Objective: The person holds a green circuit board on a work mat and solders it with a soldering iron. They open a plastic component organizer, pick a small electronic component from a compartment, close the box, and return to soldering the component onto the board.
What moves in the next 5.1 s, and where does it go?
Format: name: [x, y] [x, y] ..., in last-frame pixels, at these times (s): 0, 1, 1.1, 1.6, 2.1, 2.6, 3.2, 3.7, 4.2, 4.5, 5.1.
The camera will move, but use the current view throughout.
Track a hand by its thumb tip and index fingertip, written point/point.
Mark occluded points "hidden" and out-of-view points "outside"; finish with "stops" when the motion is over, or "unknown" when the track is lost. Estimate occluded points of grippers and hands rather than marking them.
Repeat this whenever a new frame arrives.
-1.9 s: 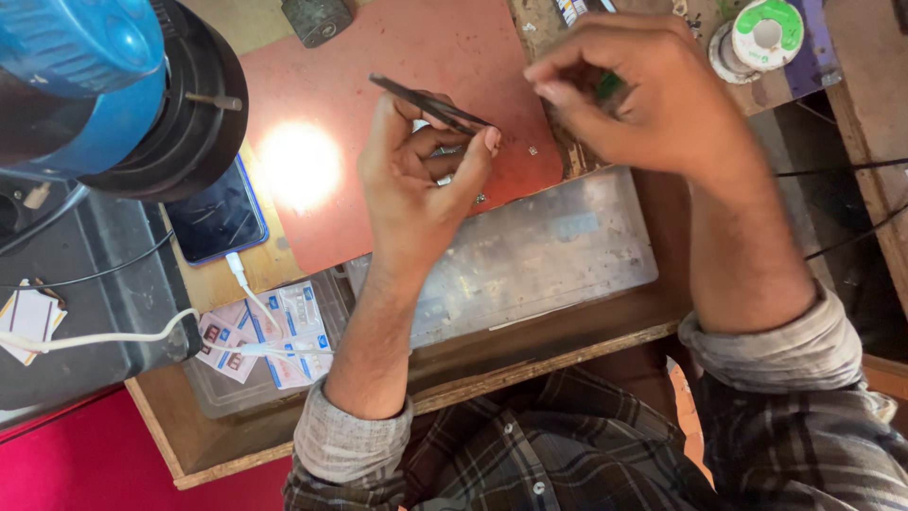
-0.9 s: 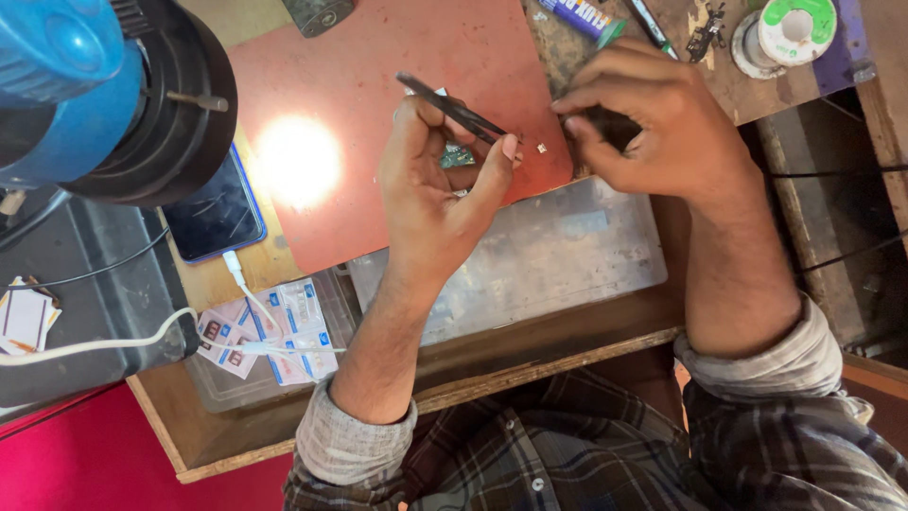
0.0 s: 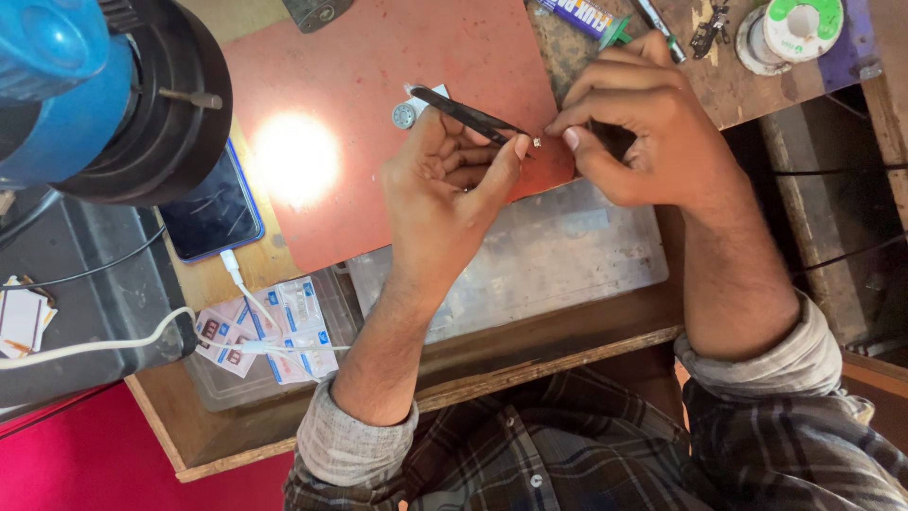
black tweezers: [465, 115] [484, 139] [485, 141] [474, 134] [460, 143] [436, 136] [437, 137] [433, 138] [436, 140] stops
tiny silver component: [536, 142] [536, 143] [537, 143] [534, 144] [516, 139] [505, 141] [500, 146] stops
left hand: [517, 142]/[490, 135] [523, 153]/[505, 137] [523, 153]/[501, 141] [514, 145]/[469, 128] [501, 144]/[481, 128] [489, 143]/[461, 125] [486, 146]/[461, 130] [488, 149]/[461, 132] stops
right hand: [578, 140]/[566, 133] [594, 151]/[574, 127] [594, 151]/[572, 128] [594, 151]/[574, 128] [612, 119]/[599, 102] outside/[886, 71] outside/[905, 108] outside outside stops

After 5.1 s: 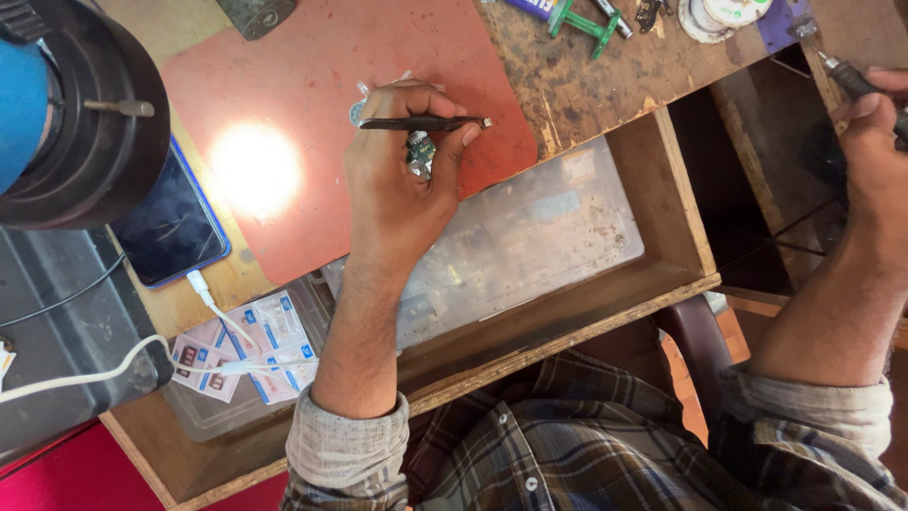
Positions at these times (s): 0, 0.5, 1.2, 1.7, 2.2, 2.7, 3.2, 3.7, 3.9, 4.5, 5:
black soldering iron: [870, 94] [798, 153] [645, 136] [646, 137] [647, 137] [648, 137] [647, 137] [653, 132] [655, 133] [648, 135] [647, 139]
right hand: [867, 96]/[867, 76] [732, 105]/[724, 82] [548, 121]/[551, 107] [544, 120]/[545, 108] [543, 120]/[544, 107] [545, 122]/[548, 113] [543, 121]/[547, 112] [553, 110]/[551, 99] [556, 114]/[554, 103] [543, 119]/[545, 107] [544, 120]/[545, 111]

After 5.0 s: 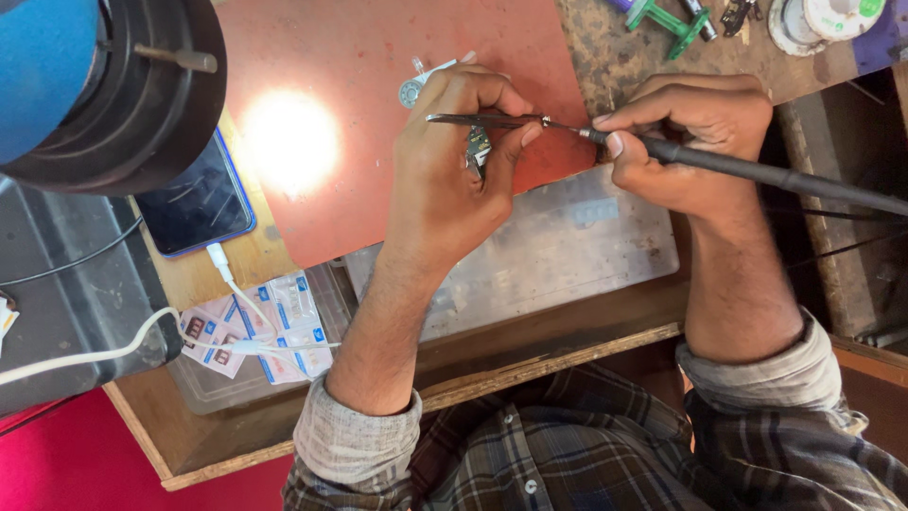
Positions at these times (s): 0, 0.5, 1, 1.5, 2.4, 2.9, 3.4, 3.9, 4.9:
black tweezers: [482, 119] [480, 122] [477, 122] [477, 121] [477, 118] [477, 118] [476, 121] [466, 122] [452, 115]
black soldering iron: [724, 165] [719, 161] [731, 162] [730, 168] [730, 169] [730, 169] [728, 171] [726, 173] [722, 144]
left hand: [531, 128]/[508, 103] [528, 129]/[509, 104] [526, 127]/[505, 112] [529, 124]/[505, 103] [530, 121]/[508, 107] [530, 120]/[507, 105] [527, 126]/[505, 112] [525, 124]/[498, 106] [517, 114]/[487, 112]
right hand: [606, 128]/[609, 119] [606, 124]/[608, 111] [626, 123]/[621, 111] [614, 127]/[617, 120] [613, 124]/[616, 117] [612, 123]/[616, 115] [614, 128]/[615, 120] [619, 130]/[618, 121] [627, 97]/[624, 87]

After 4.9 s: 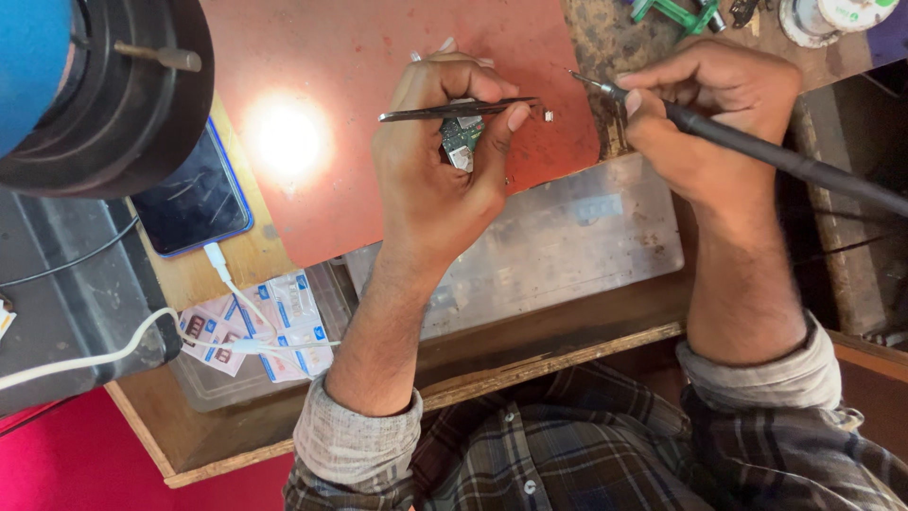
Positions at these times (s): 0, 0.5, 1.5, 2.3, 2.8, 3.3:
black tweezers: [454, 109] [452, 109] [436, 112] [458, 109] [467, 109] [470, 110]
black soldering iron: [731, 138] [702, 151] [778, 185] [717, 194] stops
right hand: [633, 89]/[630, 80] [633, 75]/[639, 57] [764, 154]/[757, 151] [624, 142]/[621, 127] [616, 145]/[617, 127] [614, 144]/[618, 126]

